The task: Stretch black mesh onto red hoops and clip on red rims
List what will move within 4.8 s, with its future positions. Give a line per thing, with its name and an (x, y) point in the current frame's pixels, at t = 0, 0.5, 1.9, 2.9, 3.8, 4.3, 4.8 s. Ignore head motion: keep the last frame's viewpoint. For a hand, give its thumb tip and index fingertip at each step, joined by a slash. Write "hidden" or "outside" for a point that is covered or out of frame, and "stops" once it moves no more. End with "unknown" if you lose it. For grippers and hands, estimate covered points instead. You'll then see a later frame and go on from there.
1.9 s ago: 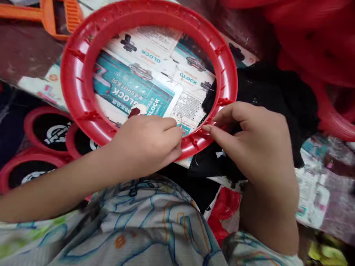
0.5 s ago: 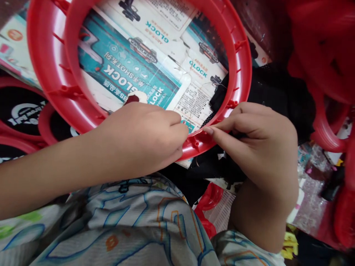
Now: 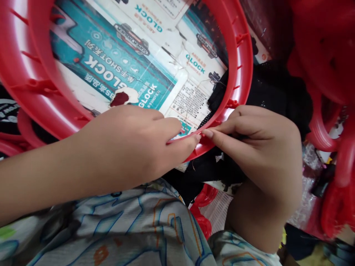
red plastic hoop: (125, 48) (127, 50) (157, 47) (150, 60) (144, 40) (148, 52) (139, 49)
left hand: (178, 143)/(183, 139) (178, 137)/(178, 139) (165, 134)/(173, 134) (161, 143)/(162, 141) (180, 132)/(168, 127) (177, 136)/(161, 145) (172, 138)/(169, 138)
right hand: (209, 124)/(210, 142) (205, 129)/(210, 143) (201, 127)/(221, 149) (215, 123)/(212, 131) (200, 122)/(205, 139) (219, 126)/(215, 135) (213, 125)/(217, 139)

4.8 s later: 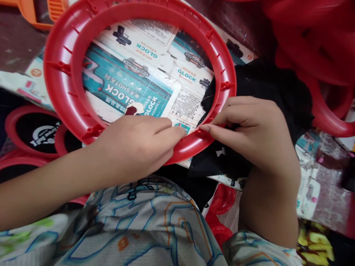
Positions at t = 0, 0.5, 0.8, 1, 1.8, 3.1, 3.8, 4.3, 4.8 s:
red plastic hoop: (140, 74) (138, 74) (134, 70) (135, 70) (144, 77) (138, 71) (141, 73) (138, 69) (137, 63)
left hand: (173, 136)/(172, 138) (170, 138)/(186, 134) (168, 139)/(182, 134) (168, 137)/(184, 133) (181, 133)/(172, 139) (175, 130)/(166, 141) (171, 134)/(159, 144) (168, 132)/(159, 144) (166, 134)/(152, 141)
right hand: (207, 122)/(212, 134) (205, 120)/(210, 132) (202, 122)/(210, 134) (203, 122)/(209, 133) (211, 123)/(213, 131) (200, 126)/(203, 133) (202, 124)/(209, 131) (200, 126)/(209, 141) (197, 127)/(203, 139)

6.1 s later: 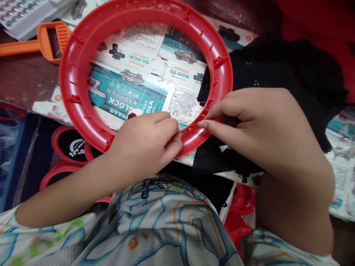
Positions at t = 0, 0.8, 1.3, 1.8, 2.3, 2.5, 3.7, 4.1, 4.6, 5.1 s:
red plastic hoop: (146, 78) (132, 77) (123, 77) (124, 78) (128, 79) (130, 83) (122, 76) (122, 77) (122, 76) (121, 73)
left hand: (176, 131)/(170, 141) (170, 133)/(163, 143) (168, 133)/(162, 146) (181, 130)/(168, 145) (177, 125)/(167, 136) (172, 127)/(165, 141) (172, 128)/(171, 138) (170, 133)/(164, 146) (167, 132)/(170, 131) (161, 134)/(174, 139)
right hand: (210, 121)/(209, 127) (208, 114)/(215, 126) (204, 116)/(223, 131) (207, 120)/(216, 128) (208, 115)/(207, 123) (205, 117)/(218, 131) (196, 120)/(202, 130) (200, 114)/(205, 123) (196, 119)/(199, 126) (197, 118)/(200, 128)

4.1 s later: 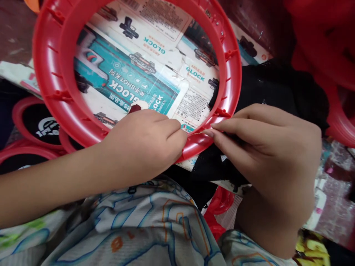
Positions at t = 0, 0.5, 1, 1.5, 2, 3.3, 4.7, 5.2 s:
red plastic hoop: (137, 64) (135, 62) (135, 58) (139, 60) (150, 57) (148, 58) (139, 54) (141, 60)
left hand: (177, 135)/(166, 148) (174, 134)/(175, 133) (168, 135)/(176, 141) (165, 135)/(178, 138) (155, 129)/(177, 130) (179, 127)/(183, 136) (186, 130)/(188, 123) (168, 131)/(168, 144)
right hand: (214, 124)/(214, 132) (204, 126)/(206, 134) (205, 125)/(206, 135) (206, 123)/(209, 130) (203, 124)/(210, 139) (200, 126)/(210, 143) (209, 119)/(210, 128) (212, 125)/(209, 135)

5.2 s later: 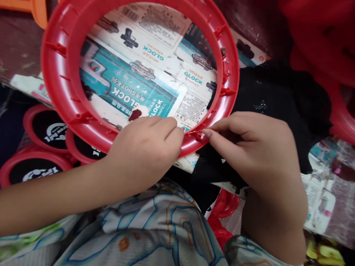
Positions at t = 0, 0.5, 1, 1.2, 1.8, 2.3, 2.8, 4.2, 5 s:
red plastic hoop: (140, 68) (140, 67) (148, 65) (149, 65) (147, 63) (145, 63) (145, 63) (165, 71) (168, 72)
left hand: (168, 134)/(168, 147) (172, 134)/(164, 145) (188, 125)/(174, 135) (188, 125)/(177, 134) (183, 128)/(173, 138) (182, 127)/(171, 139) (182, 129)/(168, 139) (193, 124)/(174, 126) (196, 121)/(179, 131)
right hand: (211, 127)/(208, 137) (214, 120)/(211, 128) (206, 124)/(206, 134) (213, 123)/(209, 128) (213, 121)/(209, 126) (210, 121)/(209, 126) (210, 122)/(209, 128) (215, 121)/(215, 129) (212, 119)/(220, 129)

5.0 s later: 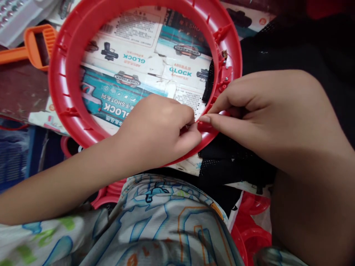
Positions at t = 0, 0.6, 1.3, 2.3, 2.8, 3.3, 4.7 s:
red plastic hoop: (145, 74) (144, 73) (141, 72) (138, 74) (131, 73) (126, 79) (129, 85)
left hand: (191, 118)/(177, 132) (195, 117)/(176, 134) (192, 124)/(178, 133) (196, 119)/(181, 128) (201, 123)/(186, 129) (199, 122)/(183, 133) (191, 128)/(195, 126)
right hand: (210, 112)/(219, 122) (219, 112)/(217, 121) (211, 111)/(211, 125) (208, 114)/(209, 123) (210, 114)/(214, 128) (225, 106)/(223, 112) (228, 97)/(230, 103)

